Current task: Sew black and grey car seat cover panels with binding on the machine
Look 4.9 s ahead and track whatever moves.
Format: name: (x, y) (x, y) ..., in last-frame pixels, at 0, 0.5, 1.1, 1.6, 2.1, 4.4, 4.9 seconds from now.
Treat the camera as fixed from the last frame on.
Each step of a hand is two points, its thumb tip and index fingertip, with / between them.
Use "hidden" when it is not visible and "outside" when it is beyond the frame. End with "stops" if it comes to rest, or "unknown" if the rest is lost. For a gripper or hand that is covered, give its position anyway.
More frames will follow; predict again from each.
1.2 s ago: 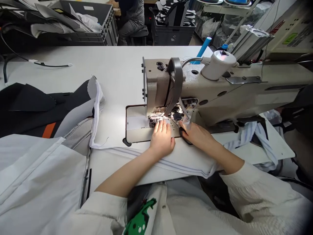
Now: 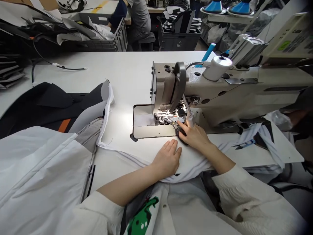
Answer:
black-handled scissors: (178, 129) (179, 128) (178, 127) (179, 128) (179, 127) (193, 136) (193, 136)
left hand: (178, 160)/(181, 148) (179, 160)/(181, 148) (179, 160)/(182, 147) (179, 160)/(181, 147) (176, 152)/(181, 148) unknown
right hand: (181, 131)/(178, 121) (180, 129)/(178, 120) (180, 129)/(177, 119) (183, 132)/(179, 123) (182, 131)/(178, 122) (290, 124)/(282, 121) unknown

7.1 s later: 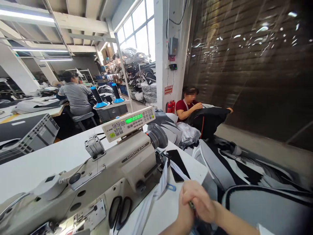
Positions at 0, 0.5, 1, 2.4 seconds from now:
right hand: (196, 200)/(184, 204) (174, 190)/(170, 192) (180, 186)/(176, 179) (163, 148)/(163, 150)

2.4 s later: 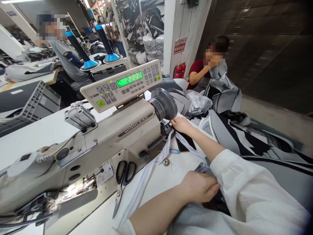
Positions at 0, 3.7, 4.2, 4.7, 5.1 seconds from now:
right hand: (170, 119)/(171, 121) (178, 124)/(176, 125) unknown

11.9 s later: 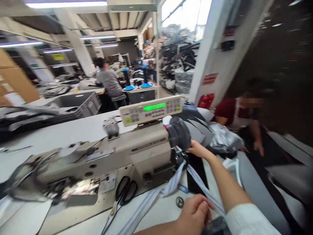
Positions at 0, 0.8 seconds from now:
left hand: (209, 202)/(215, 213) (210, 210)/(213, 219)
right hand: (182, 149)/(186, 153) (185, 158)/(186, 158)

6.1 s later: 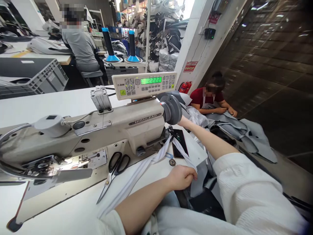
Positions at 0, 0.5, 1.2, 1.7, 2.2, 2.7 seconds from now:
blue thread snips: (169, 155) (169, 155) (168, 153) (161, 148) (185, 129) (177, 130)
left hand: (189, 176)/(197, 181) (190, 175)/(197, 181) (190, 175)/(196, 179) (190, 176)/(196, 181) (191, 181)/(195, 186) (191, 183)/(193, 187)

